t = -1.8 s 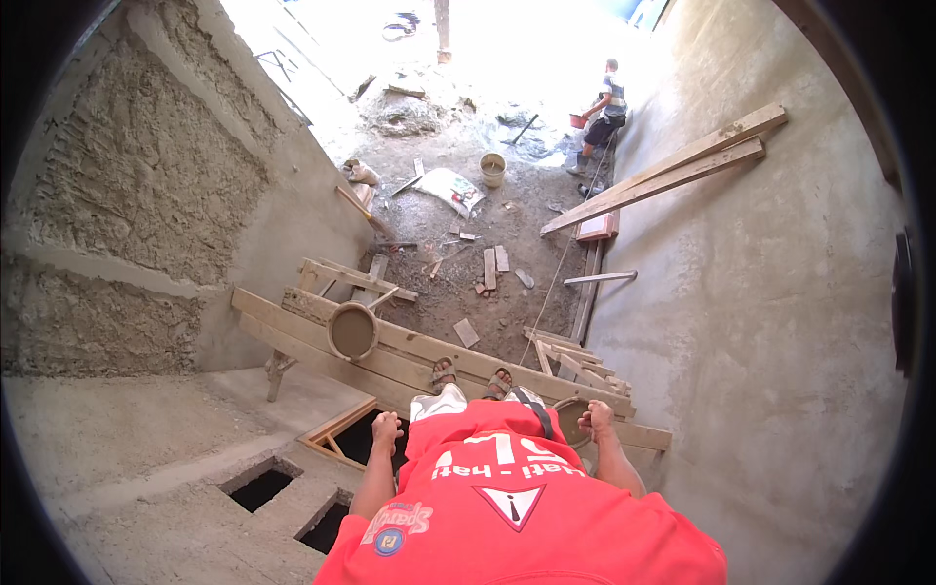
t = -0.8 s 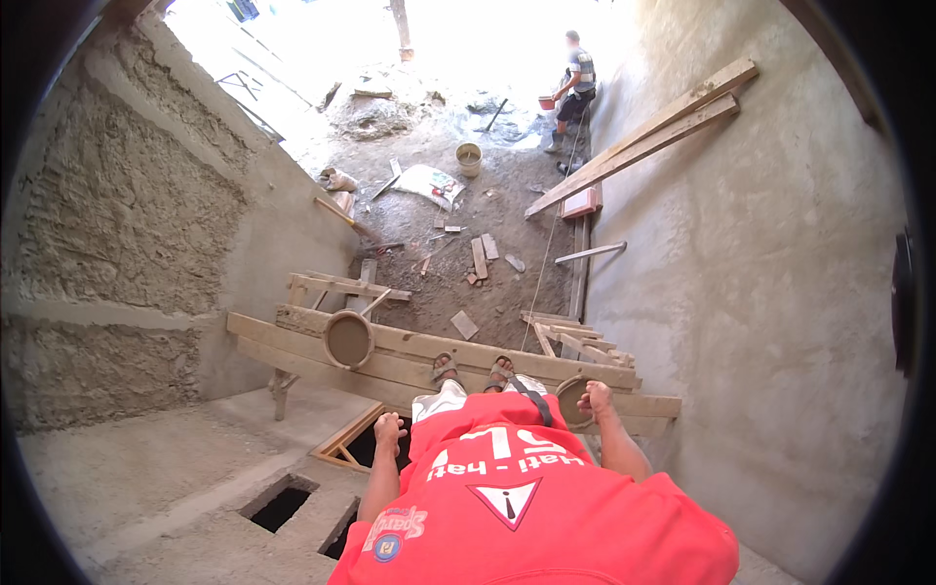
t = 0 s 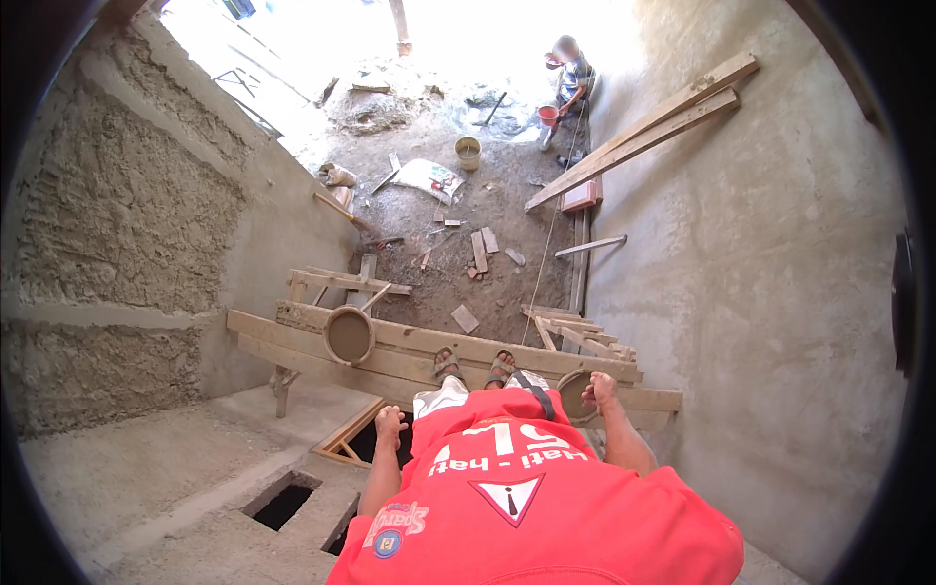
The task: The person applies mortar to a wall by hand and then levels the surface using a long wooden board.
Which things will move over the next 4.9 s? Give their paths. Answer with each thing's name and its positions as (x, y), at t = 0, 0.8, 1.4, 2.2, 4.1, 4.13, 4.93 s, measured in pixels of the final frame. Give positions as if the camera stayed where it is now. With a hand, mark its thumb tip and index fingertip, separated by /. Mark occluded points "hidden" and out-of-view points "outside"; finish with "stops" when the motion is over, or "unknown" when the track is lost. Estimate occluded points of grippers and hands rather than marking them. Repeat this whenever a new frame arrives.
orange plastic bucket: hidden (521, 119) (521, 119) (521, 119) (485, 259) (488, 260) (464, 276)
left hand: (395, 407)/(395, 407) (395, 405)/(395, 407) (396, 402)/(394, 404) (395, 405)/(394, 406) (397, 470)/(392, 471) (398, 468)/(393, 469) (401, 441)/(398, 442)
right hand: (592, 378)/(590, 373) (589, 381)/(586, 377) (589, 384)/(586, 380) (588, 384)/(586, 379) (514, 257)/(521, 248) (515, 256)/(521, 249) (507, 287)/(506, 286)

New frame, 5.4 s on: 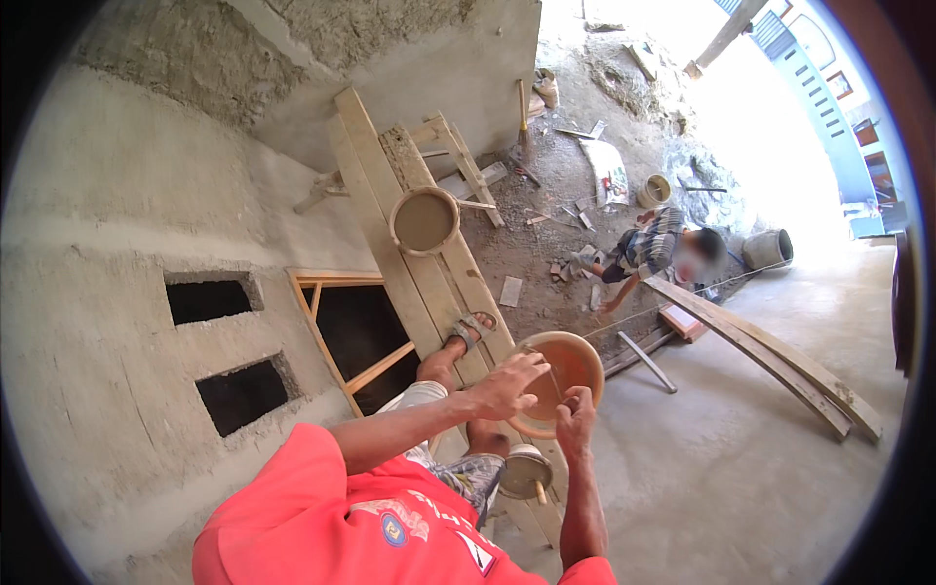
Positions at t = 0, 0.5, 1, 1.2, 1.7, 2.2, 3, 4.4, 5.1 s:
orange plastic bucket: (553, 383) (495, 358) (387, 185) (353, 138) (362, 144) (373, 156) (388, 170) stops
long wooden leveling board: (648, 363) (648, 363) (648, 363) (648, 363) (648, 363) (648, 363) (648, 363) (539, 415) (519, 376)
left hand: (529, 397)/(541, 364) (512, 403)/(515, 389) (417, 202)/(406, 210) (372, 153)/(367, 159) (351, 150)/(352, 153) (352, 158)/(354, 160) (351, 195)/(345, 184) (552, 397)/(533, 396) (538, 330)/(532, 333)
right hand: (566, 408)/(568, 398) (529, 394)/(527, 368) (511, 295)/(511, 259) (497, 318)/(501, 293) (505, 409)/(516, 400) (494, 431)/(506, 427) (589, 414)/(607, 424) (466, 572)/(492, 558) (587, 566)/(612, 558)

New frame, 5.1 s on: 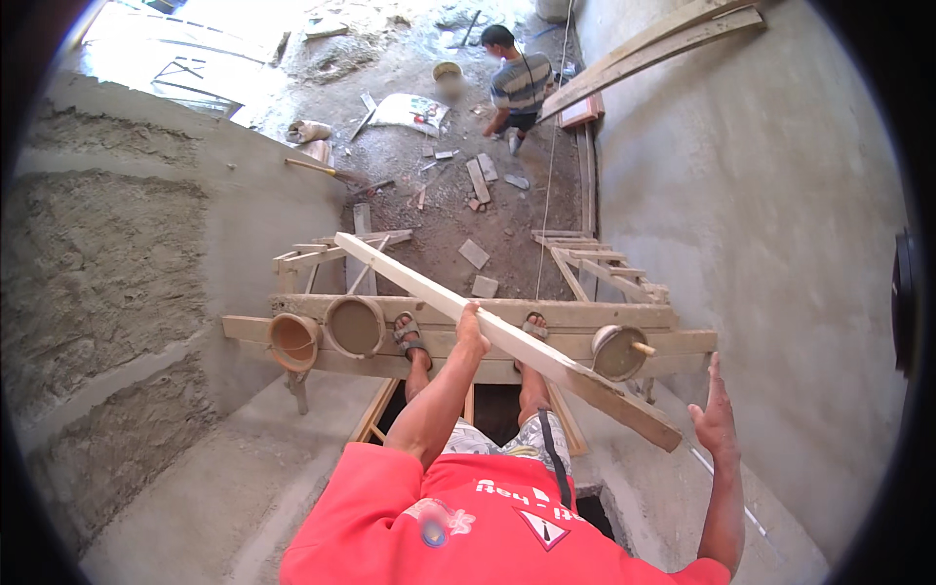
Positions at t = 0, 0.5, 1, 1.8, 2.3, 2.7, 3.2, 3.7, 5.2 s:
long wooden leveling board: (507, 338) (550, 378) (554, 375) (681, 463) (718, 492) (722, 506) (739, 467) (724, 470) (712, 455)
wooden plastering float: hidden hidden hidden hidden hidden hidden (579, 206) (579, 206) (454, 283)
left hand: (475, 302)/(478, 306) (542, 358)/(546, 361) (443, 296)/(429, 288) (416, 360)/(415, 358) (434, 356)/(428, 349) (440, 342)/(436, 337) (472, 368)/(459, 360) (494, 377)/(486, 374) (462, 306)/(444, 300)
right hand: (694, 396)/(706, 367) (579, 418)/(587, 371) (571, 428)/(581, 395) (672, 491)/(695, 463) (710, 503)/(729, 481) (714, 516)/(730, 498) (734, 468)/(742, 453) (721, 477)/(728, 470) (655, 465)/(661, 458)

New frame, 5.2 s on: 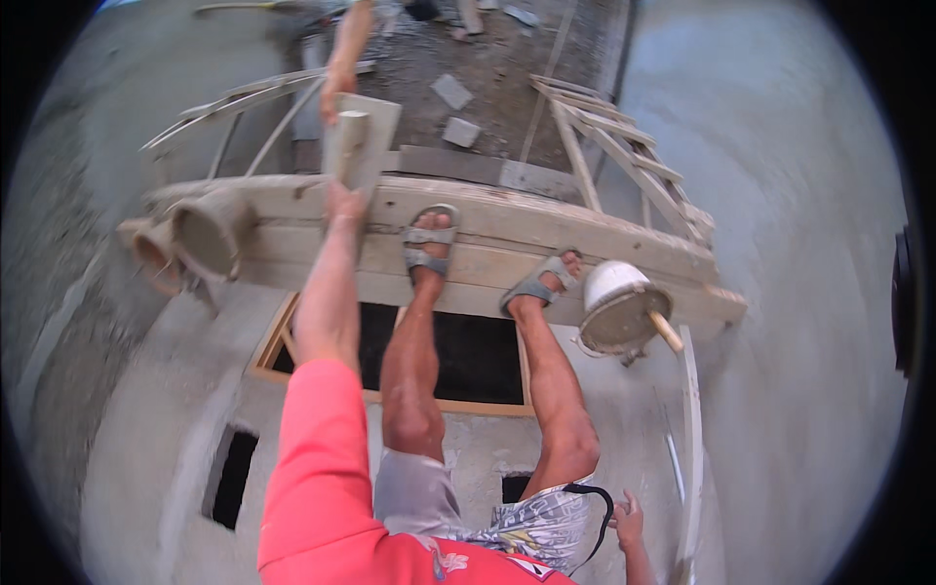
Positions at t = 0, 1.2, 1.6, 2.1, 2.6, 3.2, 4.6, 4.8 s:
wooden plastering float: (355, 154) (715, 417) (681, 346) (688, 312) stops
left hand: (374, 190)/(346, 179) (660, 425)/(697, 396) (512, 298)/(510, 264) (534, 295)/(534, 274) (473, 275)/(466, 254) (352, 265)/(378, 218) (575, 416)/(578, 384) (604, 426)/(610, 392)
right hand: (616, 513)/(628, 497) (665, 452)/(668, 447) (654, 363)/(656, 369) (654, 329)/(660, 335) (498, 462)/(502, 453) outside outside outside

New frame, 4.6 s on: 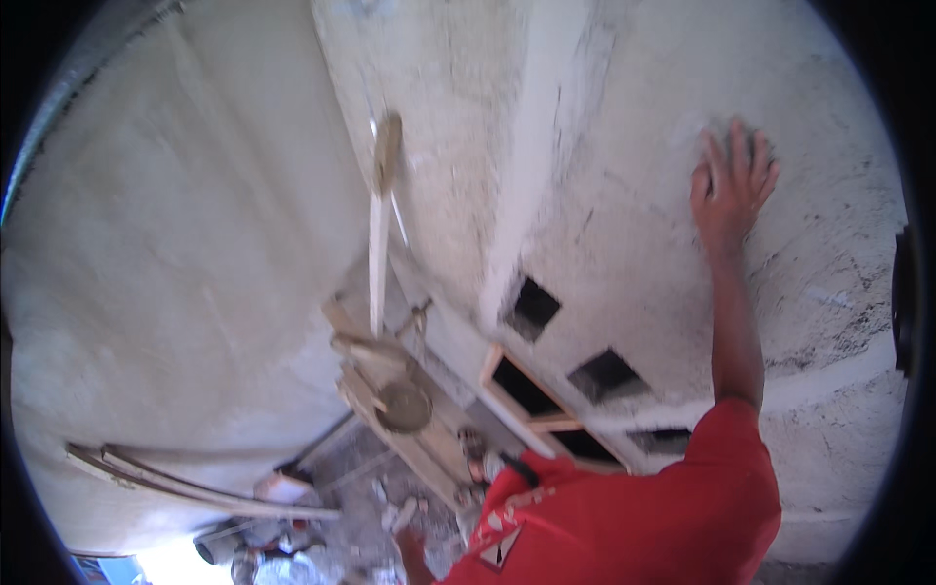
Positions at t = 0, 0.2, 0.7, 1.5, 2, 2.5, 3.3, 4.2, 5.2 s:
left hand: (408, 506)/(406, 505) (397, 509)/(395, 506) (393, 513)/(394, 516) (506, 296)/(522, 311) (520, 273)/(544, 280) (517, 272)/(540, 281) (439, 423)/(439, 424) (680, 259)/(638, 186) (670, 255)/(636, 189)
right hand: (708, 166)/(705, 134) (708, 162)/(701, 134) (729, 167)/(721, 146) (709, 167)/(709, 147) (712, 172)/(707, 146) (707, 164)/(705, 145) (688, 172)/(694, 144) outside (549, 568)/(555, 567)

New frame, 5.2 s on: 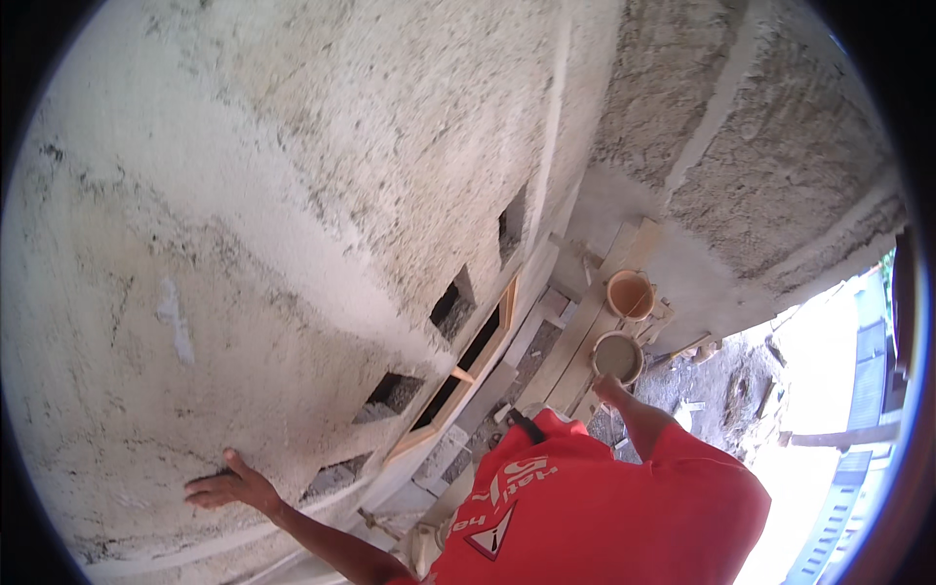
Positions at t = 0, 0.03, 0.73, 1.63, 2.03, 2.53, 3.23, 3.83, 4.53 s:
left hand: (228, 453)/(187, 492) (228, 452)/(186, 491) (224, 451)/(183, 485) (376, 316)/(330, 268) (377, 310)/(332, 264) (368, 296)/(351, 256) (357, 290)/(335, 274) (441, 497)/(433, 502) (276, 580)/outside
right hand: (598, 397)/(597, 391) (598, 398)/(596, 391) (589, 401)/(589, 396) (604, 426)/(599, 417) (602, 425)/(602, 418) (592, 381)/(591, 380) (395, 196)/(368, 160) (265, 277)/(235, 226) (267, 257)/(252, 190)

